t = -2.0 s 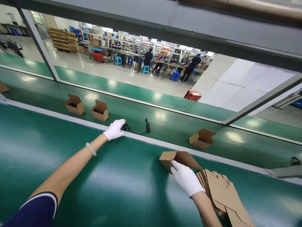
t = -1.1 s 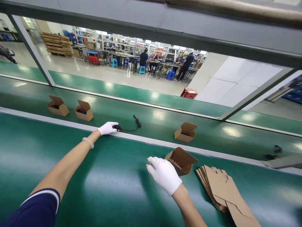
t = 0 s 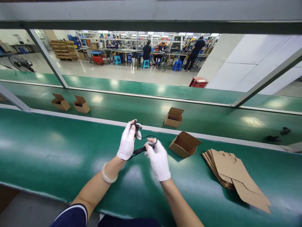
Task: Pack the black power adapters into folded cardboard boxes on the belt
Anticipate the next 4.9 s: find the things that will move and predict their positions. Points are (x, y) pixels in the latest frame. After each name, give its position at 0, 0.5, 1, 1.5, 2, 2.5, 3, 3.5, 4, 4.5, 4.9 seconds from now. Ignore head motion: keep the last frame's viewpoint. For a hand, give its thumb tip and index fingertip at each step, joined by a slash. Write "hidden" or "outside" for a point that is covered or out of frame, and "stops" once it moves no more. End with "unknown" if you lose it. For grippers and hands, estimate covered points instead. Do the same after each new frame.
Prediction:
black power adapter: (138, 134) (208, 137) (194, 135) (197, 138) (179, 122) (170, 114) (140, 106) stops
brown cardboard box: (184, 146) (184, 146) (184, 147) (188, 148) (193, 145) (168, 114) (140, 106) stops
brown cardboard box: (236, 175) (236, 175) (236, 175) (236, 175) (236, 175) (234, 174) (199, 153) (170, 146) (165, 161) (171, 157) (171, 163)
left hand: (134, 124)/(137, 120) (168, 144)/(164, 131) (175, 144)/(180, 138) (177, 147)/(179, 142) (174, 143)/(175, 140) (158, 111)/(158, 110) (202, 169)/(186, 136) (170, 146)/(165, 132) (166, 158)/(166, 143) (167, 158)/(163, 150) (168, 162)/(167, 153)
right hand: (145, 145)/(145, 141) (188, 141)/(184, 138) (183, 144)/(181, 144) (188, 150)/(183, 151) (177, 152)/(177, 151) (237, 159)/(240, 164) (213, 135)/(209, 134) (192, 137)/(186, 130) (172, 149)/(169, 152) (182, 145)/(170, 138) (181, 154)/(168, 145)

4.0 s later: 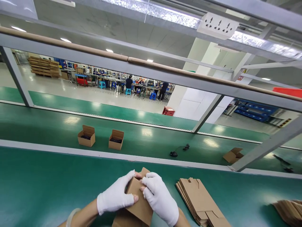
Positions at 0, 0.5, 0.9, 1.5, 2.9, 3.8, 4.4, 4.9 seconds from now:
black power adapter: (175, 153) (175, 153) (175, 153) (175, 153) (136, 137) (141, 173) (176, 177) (172, 184)
brown cardboard box: (137, 202) (142, 196) (142, 204) (142, 189) (177, 182) (177, 188) (173, 190) (176, 193)
left hand: (137, 197)/(139, 176) (139, 198)/(135, 187) (139, 203)/(138, 190) (137, 186)/(137, 173) (134, 136)/(133, 135) (139, 164)/(138, 163) (165, 182)/(168, 170) (164, 187)/(172, 180)
right hand: (144, 183)/(141, 188) (152, 178)/(142, 170) (151, 190)/(140, 178) (149, 177)/(145, 178) (163, 176)/(161, 171) (142, 170)/(140, 163) (178, 180)/(176, 177) (169, 187)/(168, 186)

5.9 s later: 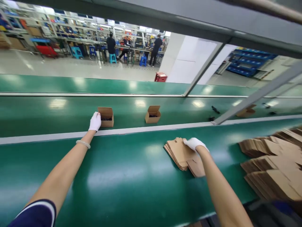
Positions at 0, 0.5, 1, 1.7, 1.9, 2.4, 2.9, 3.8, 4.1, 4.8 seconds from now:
black power adapter: (107, 119) outside stops
black power adapter: (213, 116) (213, 116) (213, 116) (213, 116) (213, 116) (213, 116) (213, 116) (213, 116) (213, 116) (120, 125)
brown cardboard box: (106, 117) outside stops
brown cardboard box: (186, 155) (157, 157) (130, 161) (131, 171) (133, 166) (137, 175) (134, 176) (133, 155) stops
left hand: (101, 112)/(100, 111) (146, 163)/(137, 132) (127, 148)/(129, 133) (124, 153)/(125, 144) unknown
right hand: (183, 141)/(186, 146) (165, 134)/(163, 135) (154, 137)/(148, 129) (136, 149)/(133, 144) (145, 141)/(140, 132) (141, 158)/(134, 150) (137, 155)/(135, 154) (134, 160)/(133, 159) (158, 121)/(157, 120) (129, 122)/(127, 123)

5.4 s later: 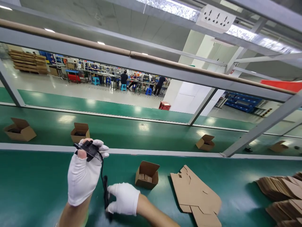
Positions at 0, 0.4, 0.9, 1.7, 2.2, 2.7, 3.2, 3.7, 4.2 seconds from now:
black power adapter: (91, 151) (103, 155) (108, 152) (149, 164) (155, 164) (147, 166) (143, 170) (142, 168) (144, 181)
brown cardboard box: (147, 175) (147, 175) (147, 175) (147, 175) (146, 174) (145, 173) (145, 170) (145, 168) (146, 168)
left hand: (83, 146)/(89, 142) (99, 147)/(104, 143) (108, 146)/(110, 143) (142, 162)/(145, 160) (141, 169)/(142, 157) (137, 167)/(140, 162) (137, 166)/(140, 163) (138, 167)/(140, 162) (139, 166)/(139, 158)
right hand: (108, 213)/(107, 191) (100, 216)/(101, 189) (108, 208)/(111, 201) (146, 166)/(146, 165) (156, 163)/(155, 163) (147, 171)/(144, 169) (148, 171)/(145, 171) (146, 171)/(145, 170) (148, 180)/(146, 181)

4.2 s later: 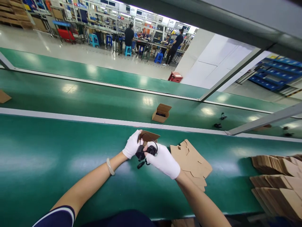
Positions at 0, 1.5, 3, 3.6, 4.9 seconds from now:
black power adapter: (144, 153) hidden (152, 111) stops
brown cardboard box: (148, 139) (152, 142) (62, 101) stops
brown cardboard box: (192, 163) (192, 163) (180, 153) (161, 141) (163, 157)
left hand: (141, 137)/(141, 130) (145, 144)/(145, 133) (169, 150)/(159, 126) (158, 139)/(156, 126) (159, 158)/(157, 147)
right hand: (148, 151)/(147, 151) (148, 147)/(147, 147) (195, 139)/(193, 139) (178, 133)/(176, 124) (163, 148)/(154, 140)

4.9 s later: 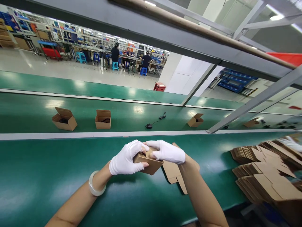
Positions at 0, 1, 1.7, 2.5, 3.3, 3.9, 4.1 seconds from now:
black power adapter: (150, 125) (150, 125) (124, 110) (131, 143) (151, 143) (150, 147) (151, 148)
brown cardboard box: (149, 161) (158, 144) (157, 142) (157, 142) (154, 148) stops
left hand: (146, 164)/(144, 153) (136, 136)/(133, 126) (124, 108)/(126, 107) (130, 134)/(130, 132) (148, 146)/(152, 139) (149, 148)/(154, 143) (147, 147)/(151, 141)
right hand: (150, 153)/(142, 147) (154, 149)/(152, 151) (141, 145)/(141, 135) (136, 142)/(135, 133) (155, 143)/(153, 142) (154, 151)/(152, 149) (154, 150)/(150, 149)

